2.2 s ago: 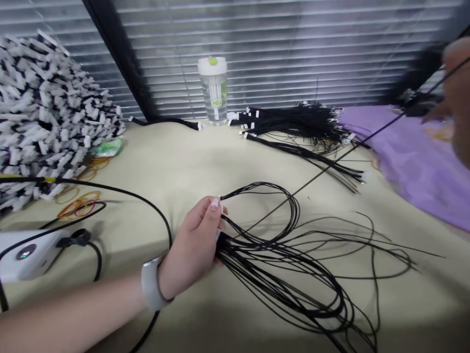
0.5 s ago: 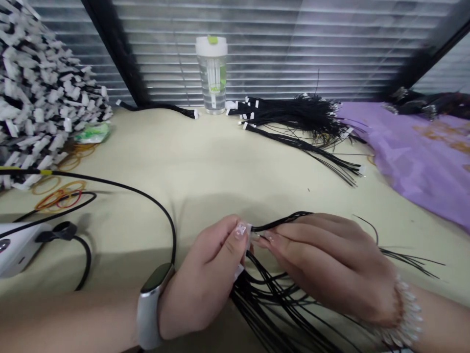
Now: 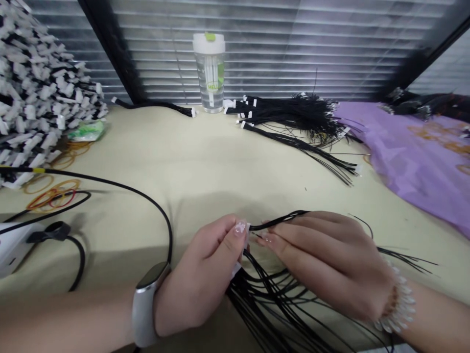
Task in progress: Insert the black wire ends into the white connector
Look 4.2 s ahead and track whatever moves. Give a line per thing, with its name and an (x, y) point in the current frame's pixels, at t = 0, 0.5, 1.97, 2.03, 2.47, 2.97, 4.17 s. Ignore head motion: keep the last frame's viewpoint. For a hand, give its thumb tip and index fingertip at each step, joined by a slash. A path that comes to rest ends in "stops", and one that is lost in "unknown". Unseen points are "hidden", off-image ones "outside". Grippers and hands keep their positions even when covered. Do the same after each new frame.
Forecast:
black wire bundle with white connectors: (266, 277) (266, 278) (270, 277) (271, 277) (273, 264) (261, 247) (265, 259)
left hand: (247, 224)/(238, 254) (253, 222)/(243, 250) (258, 222)/(247, 252) (259, 222)/(246, 252) (249, 211)/(239, 241) (224, 190)/(225, 220) (240, 205)/(231, 233)
right hand: (283, 254)/(274, 249) (284, 257)/(274, 245) (282, 253)/(275, 256) (285, 251)/(275, 255) (285, 215)/(282, 215) unknown

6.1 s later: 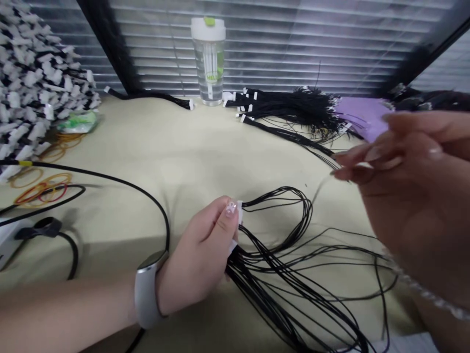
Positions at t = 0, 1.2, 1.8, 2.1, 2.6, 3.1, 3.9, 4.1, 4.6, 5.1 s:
left hand: (237, 202)/(233, 232) (240, 204)/(231, 235) (244, 213)/(232, 243) (246, 215)/(231, 244) (246, 216)/(234, 246) (251, 217)/(234, 247) (255, 219)/(233, 245) (254, 220)/(230, 246) (254, 217)/(233, 244) (255, 216)/(234, 244)
right hand: (407, 140)/(395, 118) (394, 132)/(423, 74) (294, 231)/(291, 236) (291, 239)/(285, 244) (292, 241)/(280, 240) (306, 248)/(286, 238) (315, 242)/(318, 263) (315, 240)/(327, 268) (313, 248)/(314, 261) (308, 239)/(303, 245)

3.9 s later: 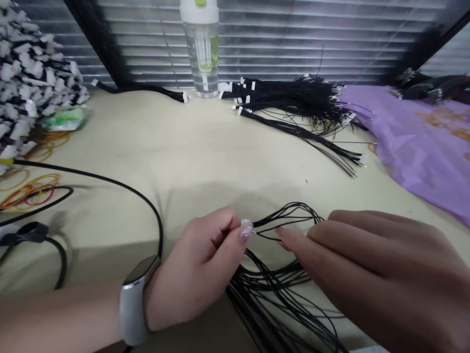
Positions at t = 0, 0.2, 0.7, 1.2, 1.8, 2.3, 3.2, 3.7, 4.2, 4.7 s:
black wire bundle with white connectors: (267, 275) (267, 275) (266, 276) (265, 275) (267, 282) (268, 285) (273, 294) (279, 294) (266, 247) (261, 244)
left hand: (250, 222)/(226, 250) (249, 222)/(223, 251) (249, 219)/(227, 248) (250, 219)/(227, 248) (251, 226)/(227, 255) (254, 232)/(230, 259) (256, 257)/(241, 280) (260, 251)/(247, 281) (216, 187)/(219, 219) (217, 191)/(225, 215)
right hand: (315, 249)/(318, 270) (315, 247)/(328, 276) (313, 254)/(314, 269) (307, 244)/(302, 250) (285, 241)/(278, 242) (276, 244)/(277, 247) (285, 256)/(270, 264) (277, 251)/(276, 257) (321, 162)/(307, 177) (264, 258)/(280, 278)

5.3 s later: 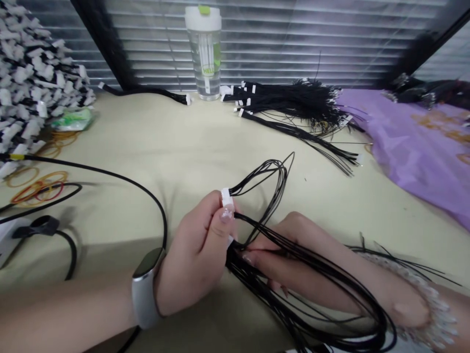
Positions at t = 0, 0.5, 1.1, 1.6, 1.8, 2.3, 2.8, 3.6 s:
black wire bundle with white connectors: (268, 240) (268, 241) (265, 243) (268, 245) (268, 248) (270, 251) (271, 258) (269, 259)
left hand: (228, 204)/(236, 221) (229, 203)/(235, 223) (230, 192)/(230, 218) (233, 199)/(238, 221) (235, 201)/(240, 223) (241, 208)/(241, 233) (248, 214)/(244, 245) (249, 213)/(244, 244)
right hand: (253, 254)/(273, 280) (250, 256)/(273, 273) (296, 222)/(305, 231) unknown

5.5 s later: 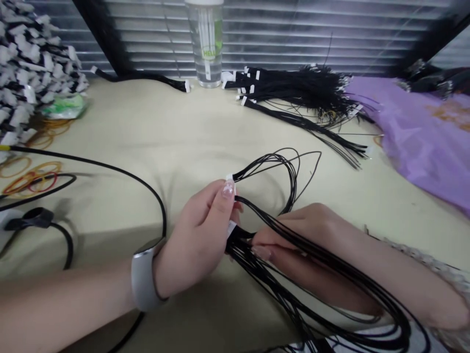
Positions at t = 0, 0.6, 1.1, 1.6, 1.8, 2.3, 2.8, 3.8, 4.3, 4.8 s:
black wire bundle with white connectors: (272, 235) (271, 235) (270, 236) (274, 243) (276, 244) (277, 253) (278, 257) (281, 267) (270, 233) (268, 232)
left hand: (234, 181)/(235, 210) (236, 187)/(234, 218) (238, 187)/(236, 219) (243, 195)/(241, 226) (245, 200)/(241, 229) (251, 206)/(242, 239) (254, 211)/(242, 242) (260, 226)/(247, 246) (229, 175)/(228, 206) (231, 186)/(233, 212)
right hand: (265, 243)/(294, 262) (269, 244)/(285, 258) unknown

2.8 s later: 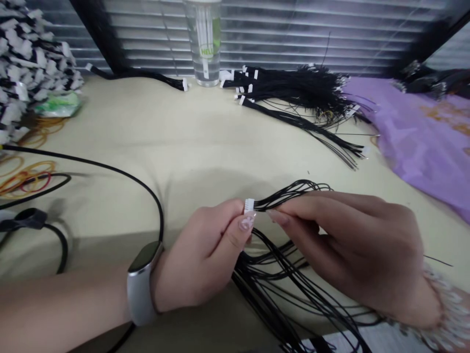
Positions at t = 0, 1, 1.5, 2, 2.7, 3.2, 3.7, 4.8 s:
black wire bundle with white connectors: (276, 257) (279, 267) (269, 233) (266, 233) (269, 229) (267, 229) (269, 233) (270, 241)
left hand: (252, 211)/(241, 243) (258, 226)/(245, 246) (227, 176)/(227, 206) (230, 186)/(232, 213) (231, 194)/(232, 220) (230, 184)/(230, 212) (234, 190)/(237, 216) (238, 193)/(236, 227)
right hand: (286, 217)/(287, 225) (276, 220)/(290, 238) (334, 157)/(339, 169) (273, 253)/(286, 272) (256, 245)/(243, 253) unknown

